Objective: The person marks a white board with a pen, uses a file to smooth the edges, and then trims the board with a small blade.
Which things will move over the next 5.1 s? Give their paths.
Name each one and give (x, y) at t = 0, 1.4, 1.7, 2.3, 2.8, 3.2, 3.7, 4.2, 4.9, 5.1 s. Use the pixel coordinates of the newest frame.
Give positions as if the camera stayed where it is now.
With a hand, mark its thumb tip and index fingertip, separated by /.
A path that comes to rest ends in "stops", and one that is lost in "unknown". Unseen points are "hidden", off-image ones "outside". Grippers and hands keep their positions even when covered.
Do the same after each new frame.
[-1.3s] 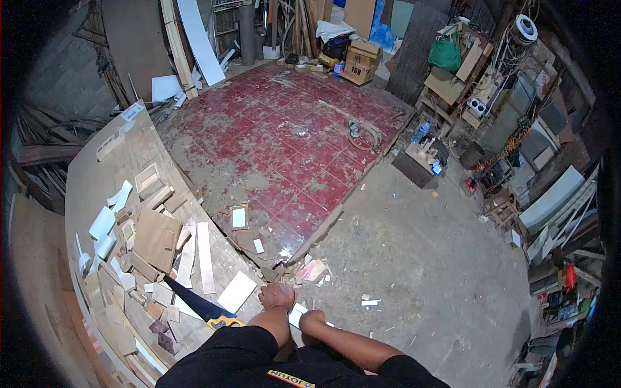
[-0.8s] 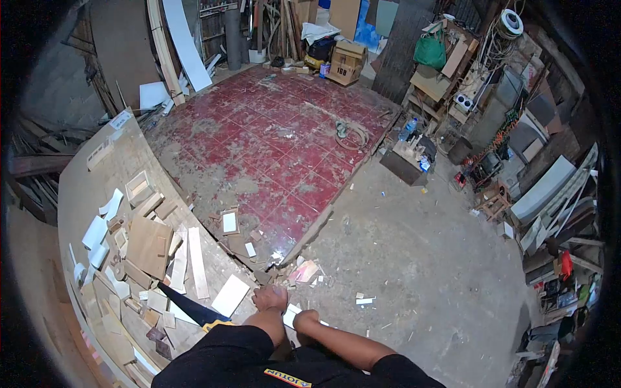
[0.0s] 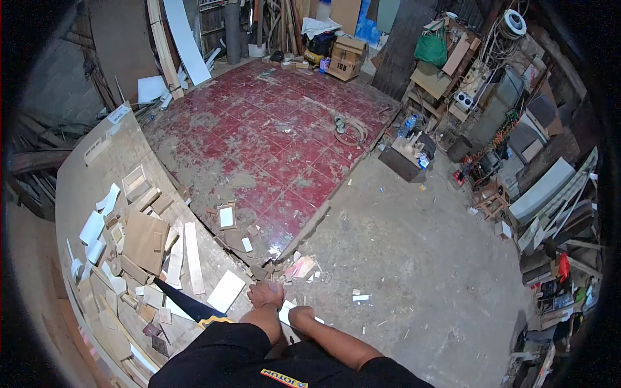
right hand: (300, 323)/(299, 320) (312, 320)/(313, 321) (312, 327)/(314, 326) (311, 324)/(312, 324) (301, 317)/(303, 318) (303, 322)/(304, 323) (307, 324)/(309, 323) (310, 323)/(312, 323) (301, 316)/(301, 317) (305, 320)/(307, 321)

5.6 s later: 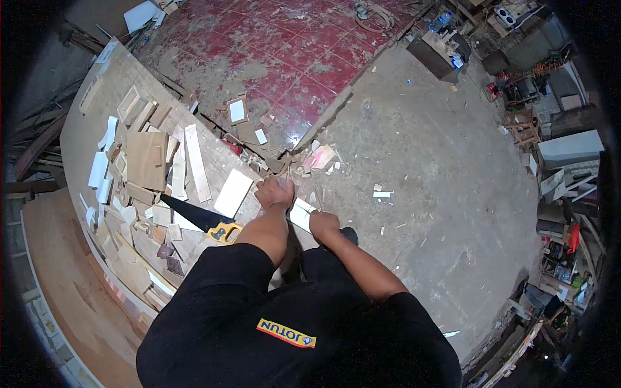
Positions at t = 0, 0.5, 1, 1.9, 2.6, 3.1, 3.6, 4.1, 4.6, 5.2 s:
right hand: (316, 220)/(317, 219) (315, 217)/(317, 219) (305, 225)/(308, 219) (309, 228)/(307, 222) (301, 226)/(302, 219) (312, 223)/(312, 220) (315, 226)/(315, 221) (310, 226)/(308, 221) (309, 223)/(309, 221) (310, 228)/(311, 221)

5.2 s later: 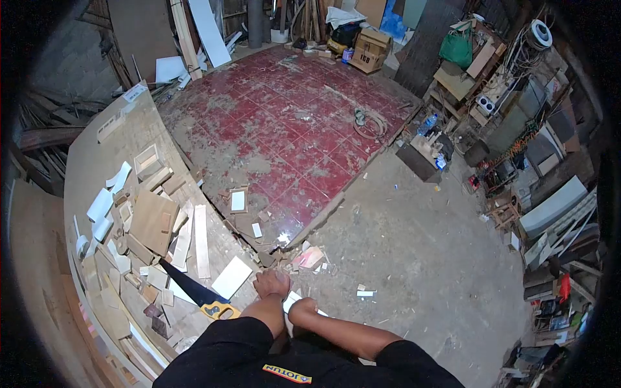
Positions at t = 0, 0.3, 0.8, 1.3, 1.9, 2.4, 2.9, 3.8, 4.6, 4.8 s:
right hand: (301, 317)/(301, 312) (302, 316)/(300, 310) (300, 316)/(300, 310) (300, 313)/(301, 311) (305, 314)/(303, 312) (301, 310)/(299, 309) (312, 292)/(312, 291) (302, 315)/(301, 311) (303, 317)/(302, 310) (307, 320)/(305, 315)

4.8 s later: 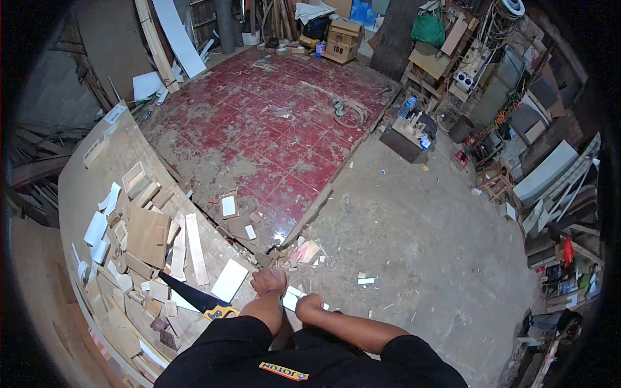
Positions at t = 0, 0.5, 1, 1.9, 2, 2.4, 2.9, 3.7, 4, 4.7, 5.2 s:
thin black saw blade: hidden hidden hidden (315, 313) (315, 314) (369, 309) (344, 318) (306, 304) (297, 297) hidden hidden
right hand: (307, 312)/(305, 308) (307, 312)/(304, 307) (300, 306)/(298, 305) (333, 320)/(334, 322) (336, 321)/(337, 322) (371, 314)/(375, 314) (346, 321)/(353, 320) (318, 316)/(319, 317) (308, 308)/(307, 307) (302, 307)/(300, 304) (266, 279)/(267, 277)

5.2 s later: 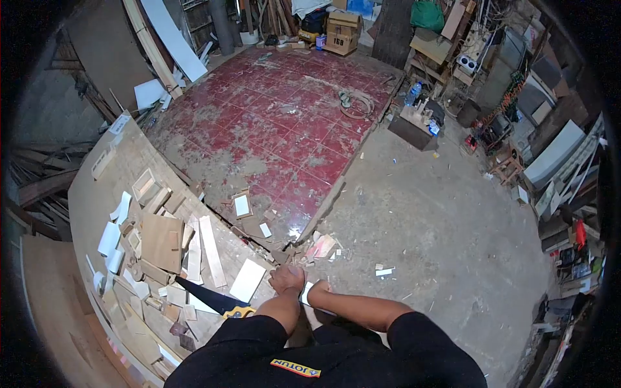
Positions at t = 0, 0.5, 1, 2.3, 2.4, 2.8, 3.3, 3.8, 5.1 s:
white board with slits: (307, 291) (309, 293) (308, 292) (319, 290) (316, 288) (315, 291) (314, 289) (320, 291) (318, 297)
thin black saw blade: hidden hidden hidden (315, 298) (319, 299) (323, 301) (317, 299) (313, 304) (341, 283)
right hand: (284, 277)/(285, 274) (326, 305)/(324, 303) (322, 304)/(321, 301) (305, 294)/(304, 294) (308, 295)/(306, 294) (310, 296)/(315, 300) (306, 294)/(310, 298) (304, 298)/(305, 298) (338, 285)/(342, 279)

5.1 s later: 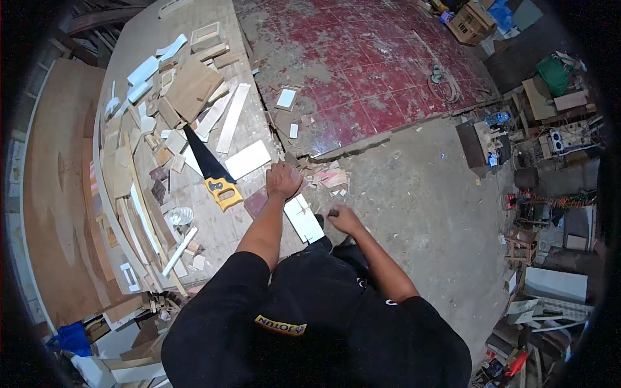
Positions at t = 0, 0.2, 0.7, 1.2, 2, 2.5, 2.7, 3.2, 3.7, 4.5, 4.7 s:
white board with slits: (301, 214) (298, 214) (314, 192) (309, 198) (309, 167) (300, 162) (310, 169) (297, 175) (293, 180) (334, 212) (334, 232)
thin black saw blade: (329, 215) (320, 231) (348, 220) (353, 193) (341, 219) (350, 219) (356, 213) (344, 200) (341, 205) (371, 236) (381, 236)
left hand: (300, 175)/(289, 167) (300, 175)/(288, 168) (279, 196)/(258, 177) (273, 215)/(249, 199) (286, 182)/(275, 174) (300, 162)/(293, 150) (316, 173)/(309, 163) (294, 189)/(296, 190) (286, 184)/(290, 179) (323, 216)/(331, 203) (329, 236)/(339, 225)
right hand: (326, 215)/(332, 213) (313, 239)/(322, 231) (340, 216)/(347, 212) (316, 203)/(316, 199) (347, 186)/(351, 184) (340, 194)/(342, 192) (350, 173)/(349, 169) (324, 195)/(318, 179) (324, 208)/(319, 185) (367, 206)/(357, 203) (390, 217)/(379, 217)

